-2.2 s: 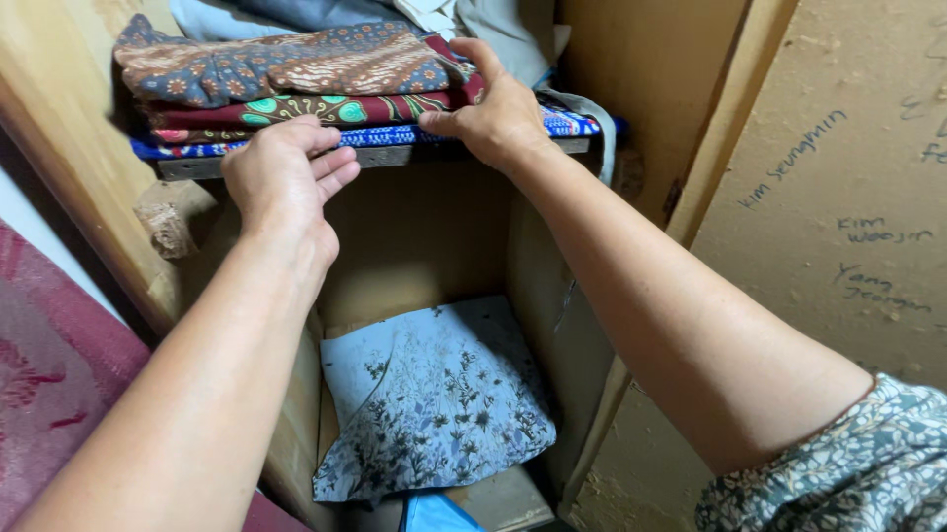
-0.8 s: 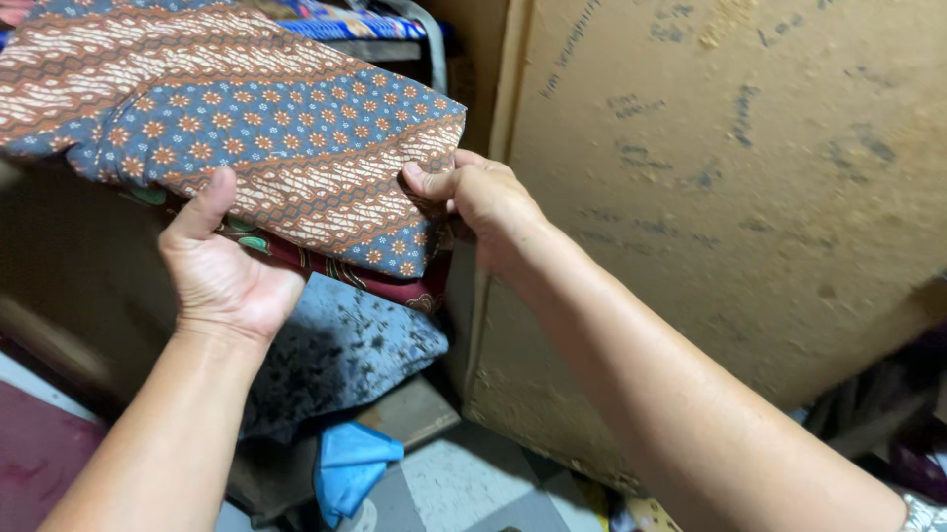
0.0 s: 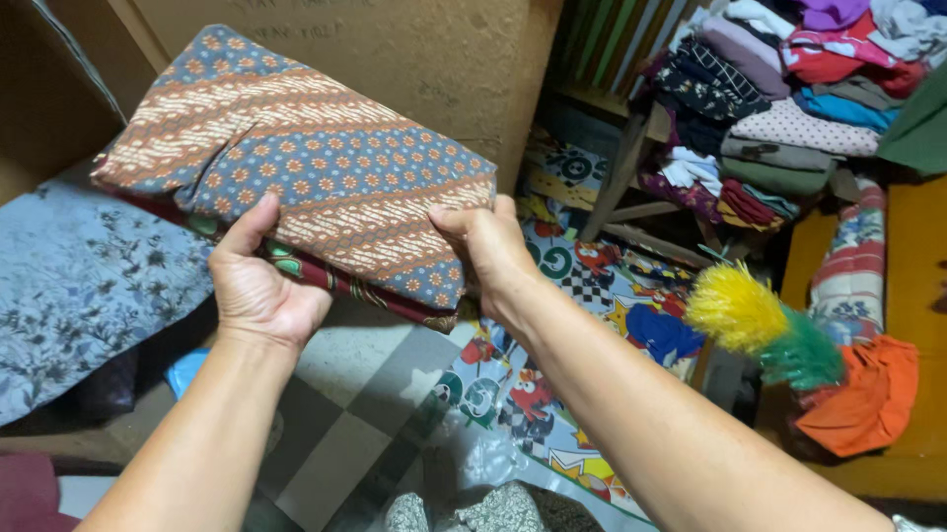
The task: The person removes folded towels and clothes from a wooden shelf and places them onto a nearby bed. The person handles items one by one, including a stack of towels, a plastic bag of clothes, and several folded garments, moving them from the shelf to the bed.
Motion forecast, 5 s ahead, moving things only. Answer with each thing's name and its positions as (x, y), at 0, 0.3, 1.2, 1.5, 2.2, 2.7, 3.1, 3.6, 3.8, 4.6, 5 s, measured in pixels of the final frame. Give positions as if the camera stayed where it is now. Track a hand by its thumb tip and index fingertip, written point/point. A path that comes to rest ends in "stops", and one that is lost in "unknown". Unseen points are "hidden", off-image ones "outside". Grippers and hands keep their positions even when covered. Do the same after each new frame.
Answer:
stack of folded brown-grey and maroon batik cloths: (303, 177) (436, 237) outside outside outside outside outside outside outside hidden hidden
left hand: (271, 204)/(293, 177) (396, 239)/(421, 218) (946, 296)/outside outside outside outside outside (802, 288)/(804, 296) (686, 274)/(693, 280) (222, 341)/(234, 329) (41, 266)/(51, 252)
right hand: (440, 211)/(455, 203) (542, 263)/(511, 267) outside outside outside outside outside (788, 292)/(780, 285) (692, 279)/(683, 271) (260, 315)/(249, 317) (89, 241)/(72, 245)

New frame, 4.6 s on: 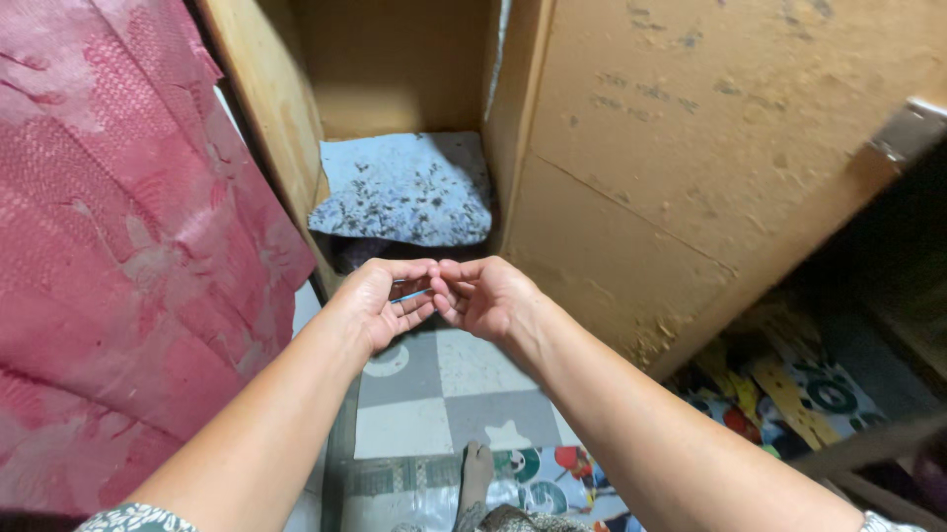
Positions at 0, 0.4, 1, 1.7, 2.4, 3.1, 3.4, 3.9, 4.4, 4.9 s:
folded blue batik cloth with pink flowers: hidden hidden outside outside outside (361, 56) (414, 105) (478, 155) (550, 275) outside
left hand: (421, 266)/(431, 266) (378, 177)/(386, 172) (312, 51)/(313, 41) (283, 29)/(275, 3) (293, 40)/(281, 25) (325, 41)/(333, 33) (365, 83)/(386, 80) (409, 136)/(427, 131) (480, 213)/(512, 212) (847, 319)/(913, 352)
right hand: (448, 269)/(442, 266) (403, 178)/(395, 175) (349, 42)/(344, 35) outside outside (440, 116)/(438, 118) (507, 142)/(494, 145) (590, 168)/(567, 168) (648, 319)/(637, 309) outside

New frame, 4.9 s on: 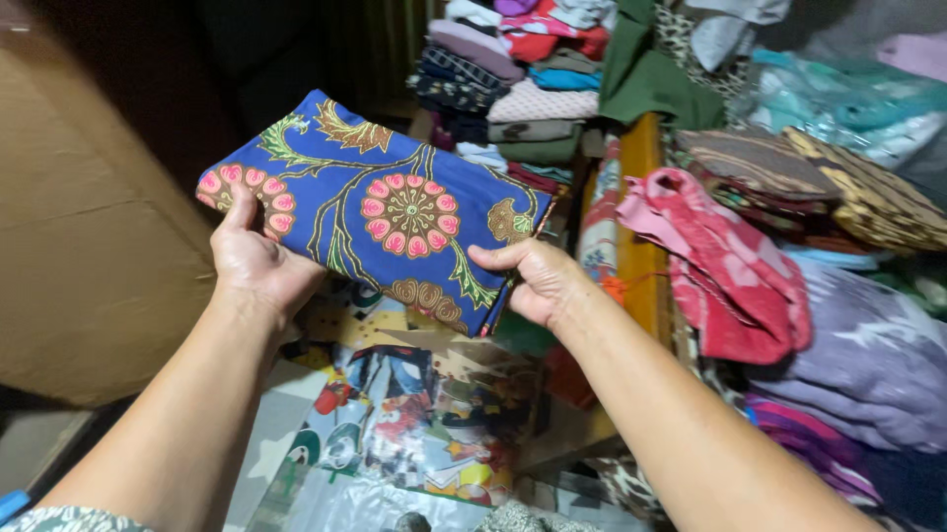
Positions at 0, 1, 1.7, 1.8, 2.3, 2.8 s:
stack of folded brown-grey and maroon batik cloths: (758, 170) (758, 170) (758, 170) (758, 170) (758, 170) (820, 130)
folded blue batik cloth with pink flowers: (377, 207) (787, 122) (768, 179) (768, 179) (768, 179) (861, 173)
left hand: (239, 181)/(303, 164) (694, 145)/(690, 128) (704, 249)/(690, 201) (689, 257)/(682, 208) (680, 270)/(684, 224) (681, 265)/(679, 223)
right hand: (472, 251)/(458, 228) (824, 164)/(806, 152) (759, 211)/(741, 225) (751, 209)/(736, 230) (706, 230)/(745, 185) (854, 139)/(872, 127)

